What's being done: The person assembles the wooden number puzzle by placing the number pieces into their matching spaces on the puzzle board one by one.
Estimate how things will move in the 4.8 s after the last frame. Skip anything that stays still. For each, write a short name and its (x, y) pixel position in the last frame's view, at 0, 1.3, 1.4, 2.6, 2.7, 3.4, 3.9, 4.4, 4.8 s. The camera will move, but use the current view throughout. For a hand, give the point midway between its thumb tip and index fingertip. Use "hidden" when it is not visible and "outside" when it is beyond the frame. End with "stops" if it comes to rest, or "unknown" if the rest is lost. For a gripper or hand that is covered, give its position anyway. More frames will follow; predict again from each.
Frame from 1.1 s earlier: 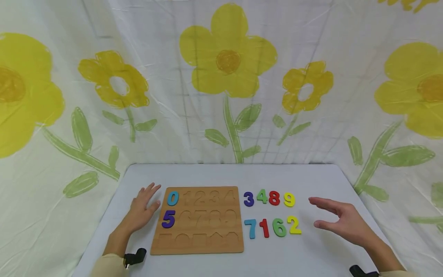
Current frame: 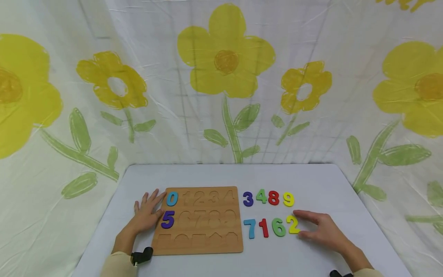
yellow number 2 piece: (293, 225) (293, 222) (292, 221) (245, 196) (238, 194) (207, 188) (198, 192) (199, 198) (199, 197)
right hand: (292, 224) (291, 221) (290, 220) (243, 196) (238, 193) (204, 187) (195, 192) (196, 196) (195, 198)

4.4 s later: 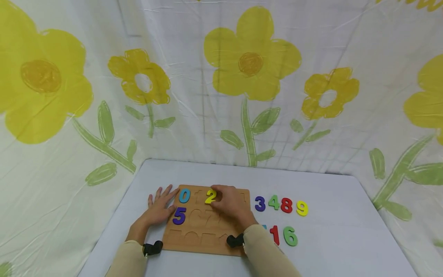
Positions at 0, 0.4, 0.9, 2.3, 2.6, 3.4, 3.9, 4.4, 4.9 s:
right hand: (208, 195) (207, 197) (208, 197) (263, 225) (278, 232) (296, 237) (290, 236) stops

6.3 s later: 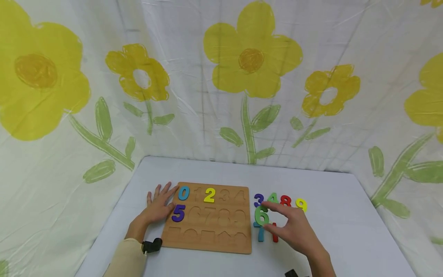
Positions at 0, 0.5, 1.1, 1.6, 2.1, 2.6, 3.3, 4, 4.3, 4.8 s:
green number 6 piece: (262, 215) (236, 199) (208, 200) (196, 205) (193, 212) stops
right hand: (259, 216) (233, 199) (205, 199) (193, 205) (189, 211) (188, 213) (193, 213) (216, 219) (235, 224) (263, 229)

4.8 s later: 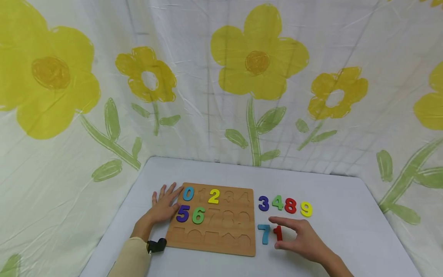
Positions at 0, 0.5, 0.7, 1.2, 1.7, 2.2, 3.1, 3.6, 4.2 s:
red number 1 piece: (279, 233) (279, 233) (279, 233) (279, 233) (279, 235) (273, 231) (242, 202) (222, 188) (210, 182)
right hand: (267, 231) (278, 234) (276, 234) (274, 235) (274, 234) (268, 229) (238, 200) (219, 188) (207, 181)

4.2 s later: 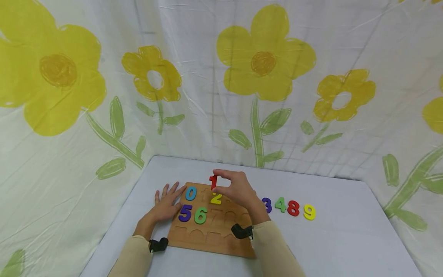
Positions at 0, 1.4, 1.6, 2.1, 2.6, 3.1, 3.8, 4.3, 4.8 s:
red number 1 piece: (213, 182) (205, 195) stops
right hand: (210, 181) (199, 194) (199, 194) (203, 193) (225, 204) (250, 221) (272, 234) (267, 236) (264, 236)

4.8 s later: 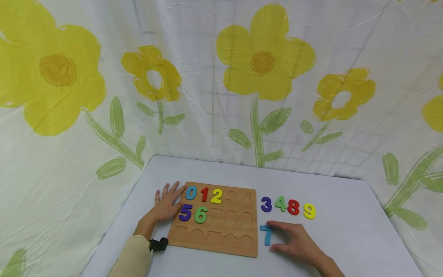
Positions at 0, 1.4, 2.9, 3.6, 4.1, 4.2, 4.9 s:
blue number 7 piece: (267, 234) (262, 221) (219, 211) (216, 215) stops
right hand: (264, 235) (258, 221) (215, 211) (210, 215) (210, 215) (210, 215) (216, 213)

